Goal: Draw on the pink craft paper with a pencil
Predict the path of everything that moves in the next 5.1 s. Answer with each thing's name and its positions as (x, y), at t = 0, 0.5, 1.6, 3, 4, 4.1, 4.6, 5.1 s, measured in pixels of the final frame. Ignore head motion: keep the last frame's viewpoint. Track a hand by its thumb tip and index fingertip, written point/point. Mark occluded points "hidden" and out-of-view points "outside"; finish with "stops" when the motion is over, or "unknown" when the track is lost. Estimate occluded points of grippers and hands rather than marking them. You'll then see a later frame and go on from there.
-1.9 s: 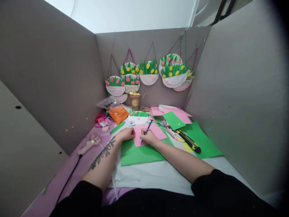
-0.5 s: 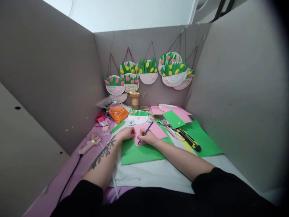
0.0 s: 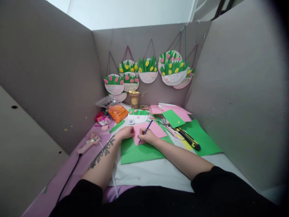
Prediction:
right hand: (139, 137)/(142, 136) (141, 136)/(143, 136) (140, 132)/(143, 132) (136, 130)/(140, 132) stops

